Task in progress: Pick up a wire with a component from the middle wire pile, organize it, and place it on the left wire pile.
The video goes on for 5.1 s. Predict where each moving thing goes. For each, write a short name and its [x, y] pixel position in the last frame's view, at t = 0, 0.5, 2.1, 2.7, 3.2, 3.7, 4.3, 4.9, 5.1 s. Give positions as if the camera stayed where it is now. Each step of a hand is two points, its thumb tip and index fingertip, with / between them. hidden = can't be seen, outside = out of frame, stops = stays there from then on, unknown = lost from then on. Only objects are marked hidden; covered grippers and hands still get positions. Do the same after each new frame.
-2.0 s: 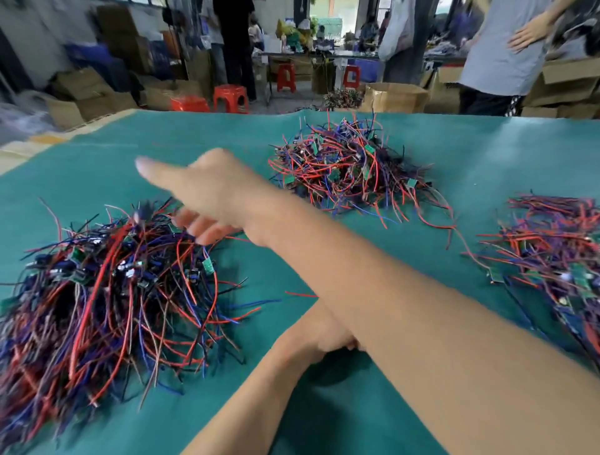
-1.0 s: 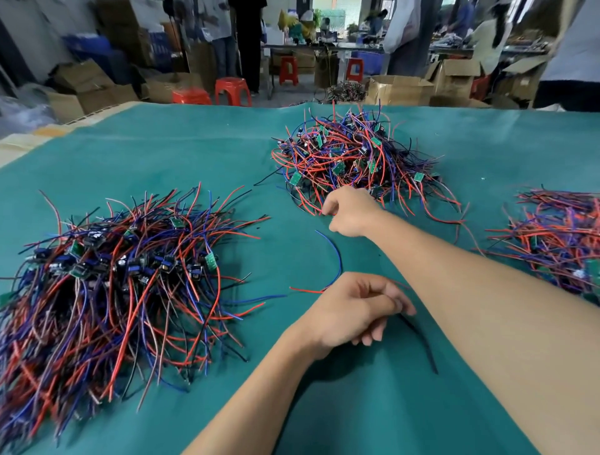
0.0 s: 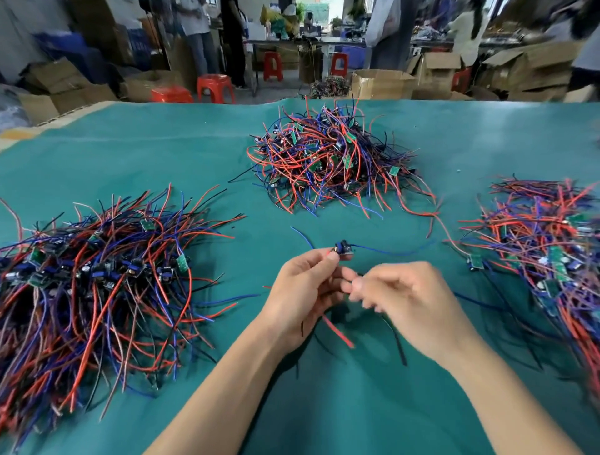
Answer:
small circuit board with red, blue and black wires: [342, 248] [371, 271] hidden hidden hidden hidden hidden hidden hidden
small circuit board with red, blue and black wires: [475, 262] [475, 262] [475, 262] [470, 251] [432, 307] [382, 292] [367, 288] [362, 279] [375, 274]
left hand: [338, 256]/[352, 261] [365, 273]/[378, 298] [366, 291]/[380, 303] [361, 291]/[376, 296] [351, 264]/[367, 264] [385, 306]/[384, 288] [365, 284]/[374, 291] [372, 299]/[360, 288] [379, 284]/[370, 297]
right hand: [356, 285]/[352, 300] [375, 263]/[369, 267] unknown

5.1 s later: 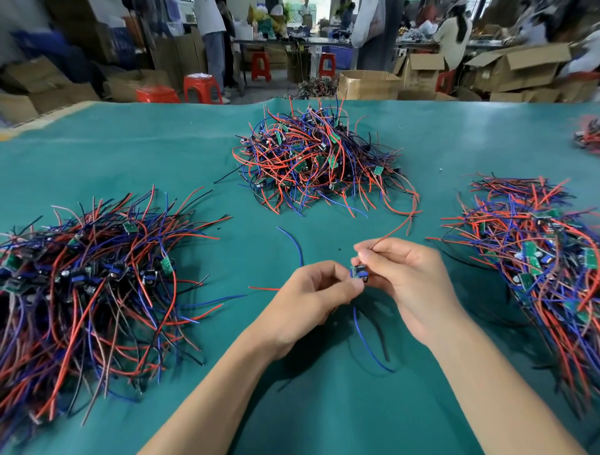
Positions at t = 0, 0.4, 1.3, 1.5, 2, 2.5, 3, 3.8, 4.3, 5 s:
small circuit board with red, blue and black wires: [359, 272] [355, 275] [346, 255] [348, 260] [372, 258] [577, 198] hidden hidden hidden hidden
small circuit board with red, blue and black wires: [378, 171] [378, 171] [378, 171] [378, 171] [378, 171] [378, 171] [377, 170] [330, 242] [354, 266] [351, 277]
left hand: [362, 281]/[353, 294] [347, 276]/[348, 293] [339, 264]/[341, 278] [342, 269]/[344, 282] [345, 273]/[348, 285] [337, 276]/[343, 269] [333, 277]/[339, 265] [328, 261]/[347, 271] [349, 268]/[364, 291] [353, 292]/[348, 287]
right hand: [360, 253]/[357, 253] [358, 258]/[354, 253] [337, 264]/[336, 250] [343, 274]/[342, 251] [364, 276]/[364, 253] [583, 203]/outside [409, 213]/[407, 215] [354, 262]/[357, 274] [359, 262]/[356, 262] [354, 269]/[341, 276]

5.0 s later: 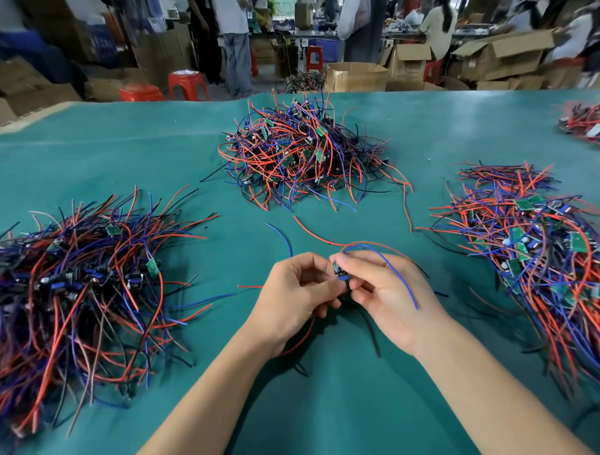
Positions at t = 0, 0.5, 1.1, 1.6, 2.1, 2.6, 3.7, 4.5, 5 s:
small circuit board with red, blue and black wires: [340, 271] [335, 272] [348, 278] [353, 284] [330, 264] [347, 276] [95, 242] hidden hidden
loose red wire: hidden hidden hidden hidden hidden hidden hidden [354, 193] [326, 283]
left hand: [343, 286]/[337, 282] [346, 273]/[344, 287] [356, 286]/[350, 302] [361, 293]/[353, 308] [327, 269]/[339, 279] [347, 279]/[356, 296] [343, 296]/[352, 309] [327, 265]/[338, 267] [318, 244]/[335, 258]
right hand: [341, 263]/[330, 270] [332, 262]/[332, 265] [368, 244]/[365, 248] [410, 228]/[405, 225] [333, 257]/[331, 264] [364, 240]/[365, 235] [159, 144]/[189, 162] [363, 207]/[355, 210] [351, 291]/[345, 307]

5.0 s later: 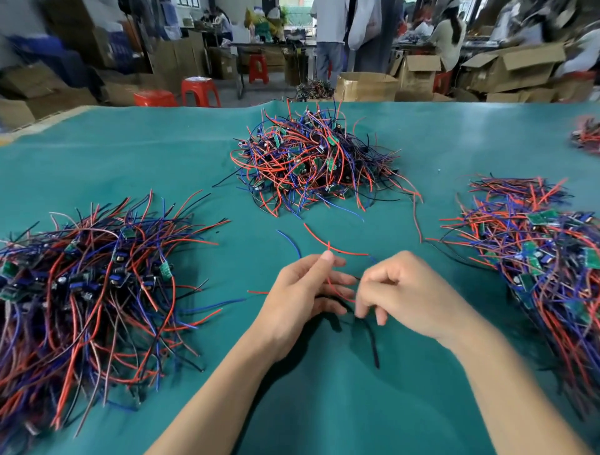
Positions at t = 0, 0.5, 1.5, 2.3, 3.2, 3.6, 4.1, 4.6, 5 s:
loose red wire: [339, 293] [364, 321] stops
small circuit board with red, blue and black wires: hidden [339, 194] [330, 249] [338, 262] [339, 259] [340, 265] [364, 268] [350, 280] [352, 286]
left hand: [330, 253]/[345, 267] [337, 273]/[350, 261] [331, 266]/[338, 273] [337, 262]/[345, 262] [335, 271]/[338, 259] [336, 274]/[338, 259] [335, 272]/[351, 259] [347, 274]/[356, 289] [354, 279]/[358, 299]
right hand: [362, 300]/[355, 316] [341, 212]/[335, 224] [341, 256]/[352, 278] [346, 258]/[348, 254] [359, 251]/[370, 248] [345, 239]/[345, 264] [366, 254]/[373, 244] [348, 263]/[352, 267] [418, 231]/[422, 236]

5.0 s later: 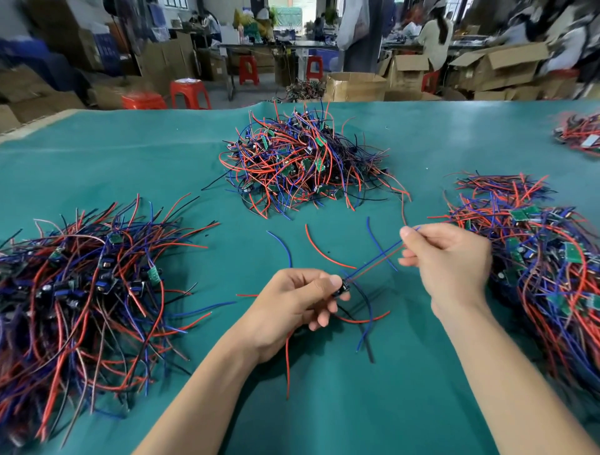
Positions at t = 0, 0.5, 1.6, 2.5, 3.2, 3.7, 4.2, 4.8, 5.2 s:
small circuit board with red, blue and black wires: [341, 286] [328, 270] [143, 251] stops
small circuit board with red, blue and black wires: hidden hidden [297, 197] [316, 267] [326, 276] [326, 276] [327, 272] [342, 282] [323, 266]
left hand: [342, 279]/[346, 299] [331, 280]/[337, 287] [335, 289]/[344, 299] [314, 258]/[334, 262] [320, 264]/[333, 272] [325, 265]/[332, 274] [343, 279]/[337, 285] [351, 292]/[346, 296] [325, 283]/[331, 265]
right hand: [405, 230]/[409, 235] [316, 282]/[316, 269] [298, 200]/[305, 200] [323, 275]/[334, 257] [325, 263]/[324, 256] [327, 260]/[315, 254] [328, 262]/[329, 269] [407, 228]/[403, 236] [331, 257]/[329, 262]

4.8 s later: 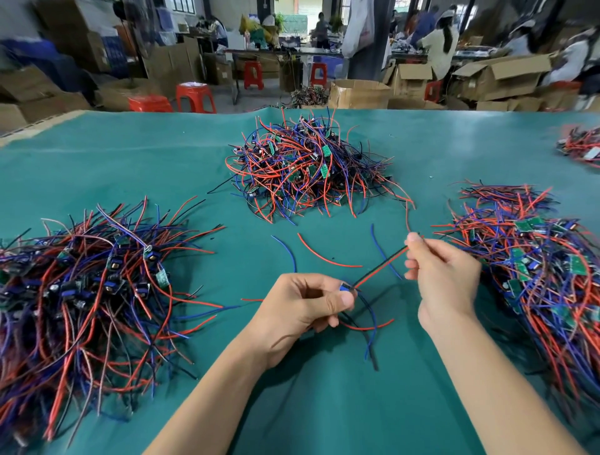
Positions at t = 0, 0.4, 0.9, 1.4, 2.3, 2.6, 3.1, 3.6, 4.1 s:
small circuit board with red, blue and black wires: [347, 289] [329, 273] [360, 241] [246, 196] hidden hidden hidden hidden hidden
small circuit board with red, blue and black wires: hidden hidden hidden hidden [282, 208] [282, 240] [348, 256] [357, 275] [357, 291]
left hand: [357, 299]/[351, 303] [330, 290]/[337, 272] [345, 287]/[352, 299] [355, 318]/[362, 324] [327, 291]/[336, 282] [297, 253]/[312, 262] [326, 279]/[338, 294] [344, 275]/[355, 298] [352, 293]/[353, 313]
right hand: [412, 236]/[408, 244] [337, 263]/[334, 269] [351, 248]/[356, 240] [220, 139]/[236, 170] [287, 226]/[290, 218] [346, 270]/[332, 271] [354, 257]/[349, 257] [360, 256]/[346, 261] [382, 249]/[382, 266]

